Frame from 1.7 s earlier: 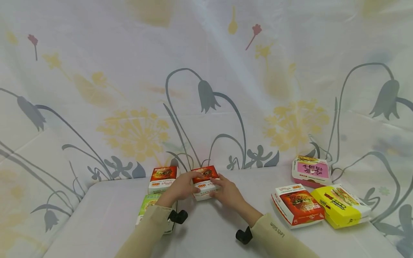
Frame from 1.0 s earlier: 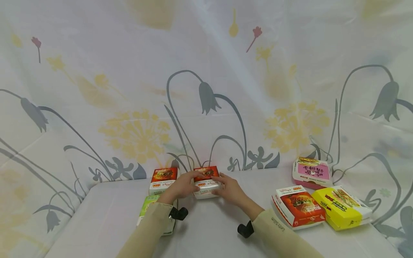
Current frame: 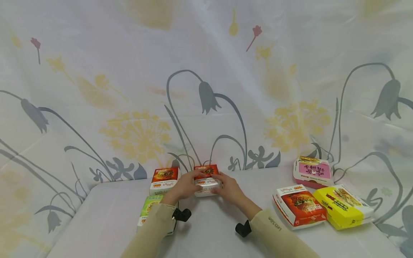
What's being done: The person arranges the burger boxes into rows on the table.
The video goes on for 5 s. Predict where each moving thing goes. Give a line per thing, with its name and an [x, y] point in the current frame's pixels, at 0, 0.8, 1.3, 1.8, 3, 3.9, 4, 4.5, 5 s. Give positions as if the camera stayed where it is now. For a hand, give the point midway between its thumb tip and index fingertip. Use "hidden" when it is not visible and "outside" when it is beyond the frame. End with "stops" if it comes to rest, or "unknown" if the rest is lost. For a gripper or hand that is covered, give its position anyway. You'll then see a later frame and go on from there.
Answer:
red and white burger box: [299, 206] [299, 206] [299, 206] [299, 206] [300, 206] [280, 208] [277, 208] [263, 210] [248, 211]
right hand: [213, 182] [215, 181] [226, 177] [255, 177] [297, 189] [280, 192] [277, 192] [264, 194] [249, 195]

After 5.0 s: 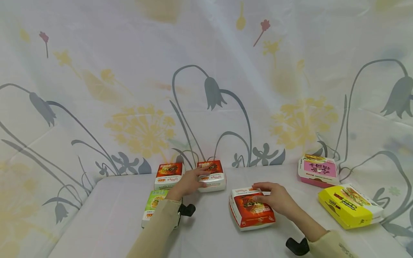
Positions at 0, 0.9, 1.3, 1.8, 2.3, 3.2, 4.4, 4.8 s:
red and white burger box: [252, 208] [224, 210] [221, 210] [220, 210] [218, 209] stops
left hand: [211, 179] [212, 178] [211, 178] [206, 176] [207, 191] [209, 208] [209, 205] [213, 207]
right hand: [253, 192] [227, 194] [224, 194] [222, 194] [221, 195] [221, 194] [226, 196] [226, 197]

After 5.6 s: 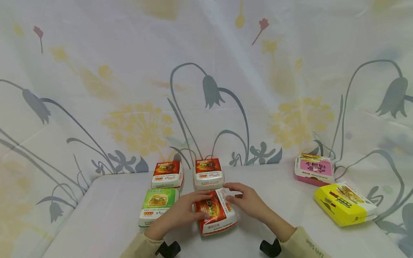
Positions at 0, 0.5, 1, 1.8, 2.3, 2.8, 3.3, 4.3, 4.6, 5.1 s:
left hand: [214, 204] [214, 207] [212, 213] [205, 210] [204, 208] [211, 210] [214, 215] [216, 209] stops
right hand: [225, 191] [222, 196] [222, 197] [226, 201] [224, 201] [224, 203] [224, 207] stops

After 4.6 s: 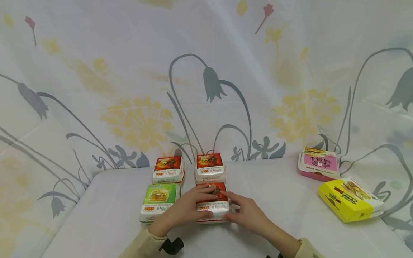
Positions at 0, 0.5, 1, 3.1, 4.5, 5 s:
pink burger box: [319, 163] [319, 163] [319, 163] hidden [276, 173] [269, 173]
right hand: [222, 203] [223, 203] [246, 182] unknown

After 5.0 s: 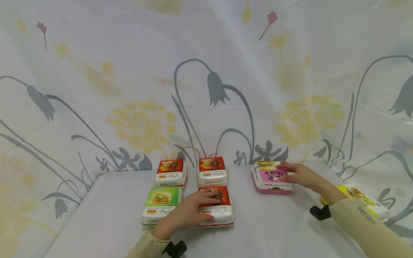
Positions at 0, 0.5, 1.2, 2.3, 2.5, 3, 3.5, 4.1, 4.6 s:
pink burger box: [272, 177] [267, 176] [264, 176] stops
left hand: [221, 209] [221, 209] [224, 197] [253, 176] [253, 178] [253, 179] [254, 177] [258, 173] [258, 175]

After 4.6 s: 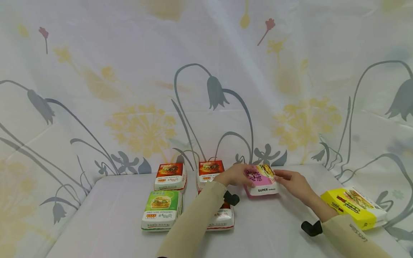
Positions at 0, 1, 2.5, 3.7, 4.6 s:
right hand: [275, 174] [269, 172] [265, 178] [267, 175] [290, 170]

